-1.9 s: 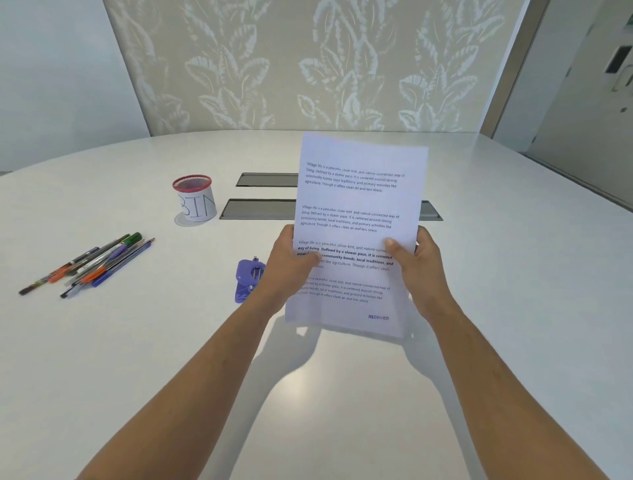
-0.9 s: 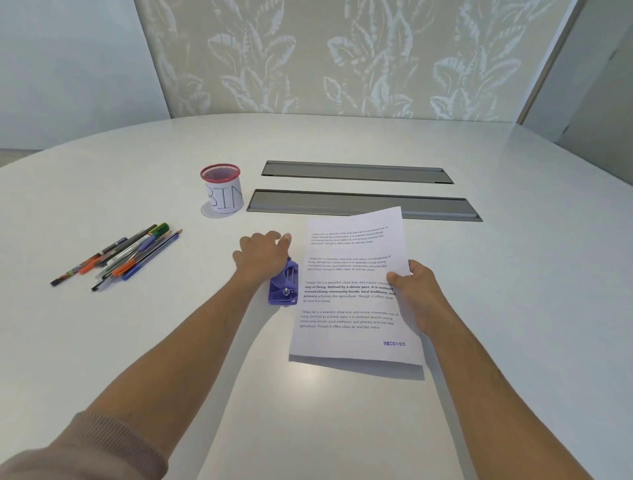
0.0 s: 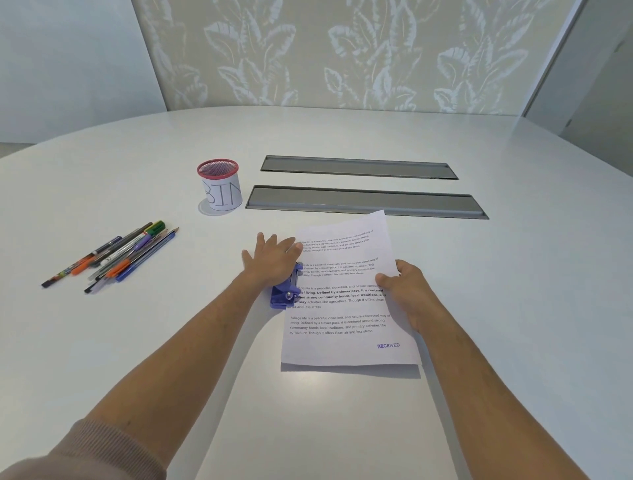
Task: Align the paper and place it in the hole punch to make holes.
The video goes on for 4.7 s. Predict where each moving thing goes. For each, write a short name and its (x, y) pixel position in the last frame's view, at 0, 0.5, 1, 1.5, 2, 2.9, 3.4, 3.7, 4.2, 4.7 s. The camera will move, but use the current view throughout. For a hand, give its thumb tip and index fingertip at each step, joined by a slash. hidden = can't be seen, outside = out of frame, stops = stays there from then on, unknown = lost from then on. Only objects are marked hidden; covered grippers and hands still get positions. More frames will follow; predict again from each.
printed white paper sheets: (346, 291) (342, 293) (340, 295) (340, 294) (341, 296) (341, 294) (341, 293) (343, 288) (384, 286) (423, 263)
left hand: (296, 243)/(293, 239) (299, 242)/(288, 239) (285, 239)/(278, 239) (282, 245)/(277, 238) (278, 249)/(276, 238) (275, 248)/(275, 242) (274, 251)/(274, 245) (279, 240)/(277, 240) (313, 222)/(305, 225) (393, 243)/(380, 221)
right hand: (379, 277)/(375, 268) (376, 272)/(370, 269) (379, 268)/(367, 271) (379, 268)/(365, 271) (378, 271)/(365, 276) (380, 272)/(368, 279) (379, 272)/(365, 273) (382, 271)/(369, 272) (430, 274)/(413, 270) (482, 255)/(466, 256)

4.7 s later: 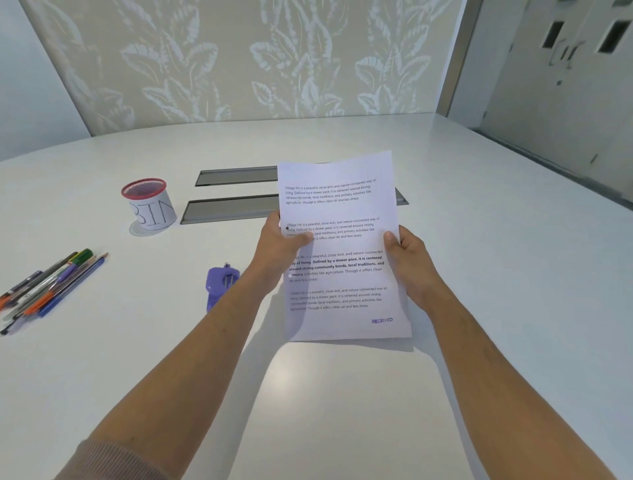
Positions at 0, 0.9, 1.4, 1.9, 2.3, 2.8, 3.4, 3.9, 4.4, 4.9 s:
printed white paper sheets: (341, 247) (376, 175) (383, 171) (407, 197) (389, 232) (384, 233) (406, 203) (393, 218) (404, 255) (410, 254)
left hand: (313, 234)/(300, 216) (349, 203)/(332, 187) (370, 212)/(348, 199) (328, 203)/(315, 186) (333, 230)/(322, 211) (327, 235)/(319, 218) (356, 226)/(344, 219) (355, 229)/(352, 212) (363, 240)/(359, 232) (371, 241)/(363, 235)
right hand: (388, 233)/(375, 236) (417, 227)/(425, 216) (423, 241)/(430, 220) (471, 213)/(475, 195) (449, 233)/(449, 219) (440, 245)/(441, 230) (443, 247)/(448, 231) (470, 242)/(475, 230) (454, 251)/(449, 244) (458, 245)/(445, 239)

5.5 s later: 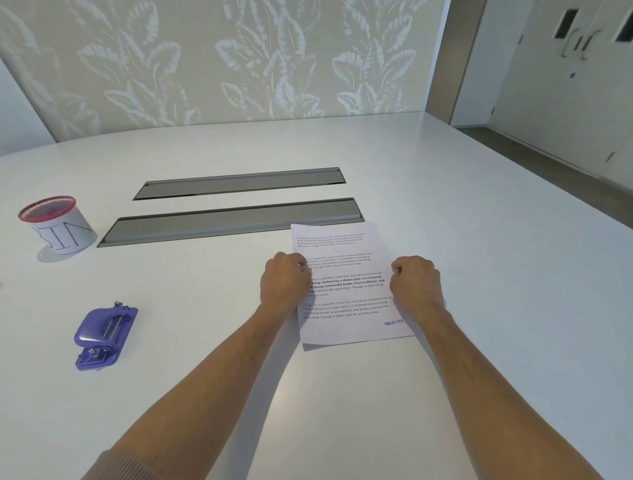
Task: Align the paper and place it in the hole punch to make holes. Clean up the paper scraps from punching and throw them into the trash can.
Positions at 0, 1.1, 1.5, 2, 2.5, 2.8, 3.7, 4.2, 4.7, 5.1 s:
purple hole punch: (105, 336) (105, 336) (104, 336) (70, 327) (36, 344) (31, 347) outside stops
tiny paper scraps: hidden hidden hidden (113, 359) (113, 359) (113, 359) hidden hidden hidden (184, 336)
left hand: (302, 267)/(305, 265) (169, 269)/(168, 269) (101, 303)/(96, 303) (77, 293)/(81, 297) (57, 308)/(57, 310) (55, 306)/(45, 301) (83, 360)/(97, 364) (106, 353)/(109, 358) (157, 328)/(168, 336) (162, 328)/(161, 327)
right hand: (406, 283)/(399, 279) (236, 282)/(246, 280) (174, 319)/(200, 300) (177, 319)/(201, 299) (177, 320)/(201, 298) (176, 320)/(200, 298) (180, 322)/(201, 314) (153, 292)/(146, 302) (197, 293)/(151, 299) (201, 292)/(152, 300)

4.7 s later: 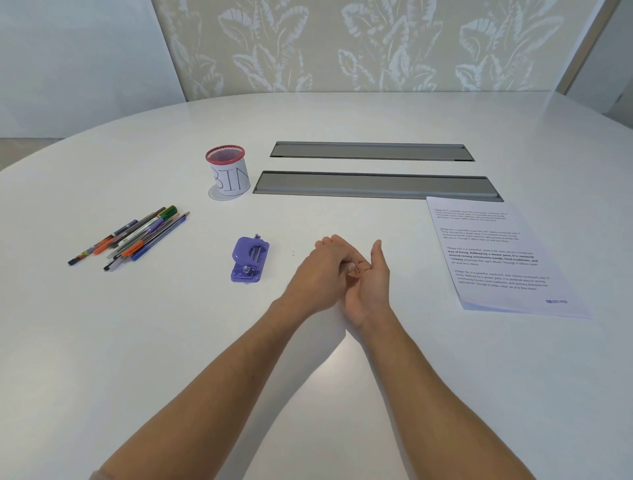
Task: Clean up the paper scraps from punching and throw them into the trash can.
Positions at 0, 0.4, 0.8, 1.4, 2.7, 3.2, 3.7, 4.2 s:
left hand: (347, 264)/(356, 272) (348, 265)/(348, 264) (328, 244)/(334, 242) (285, 248)/(289, 253) (312, 242)/(315, 246) (358, 260)/(362, 262) (355, 260)/(360, 256) (341, 248)/(352, 246)

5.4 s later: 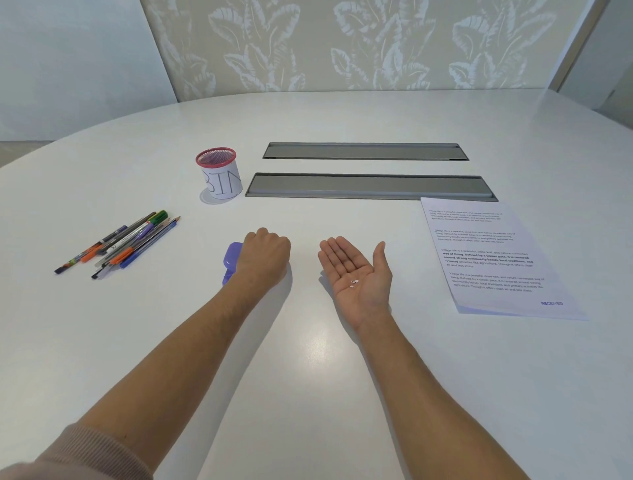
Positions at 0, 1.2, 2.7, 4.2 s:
left hand: (270, 253)/(274, 256) (335, 253)/(339, 262) (208, 244)/(210, 237) (220, 224)/(220, 210)
right hand: (375, 239)/(331, 243) (373, 240)/(331, 245) (373, 235)/(330, 240) (211, 89)/(216, 104)

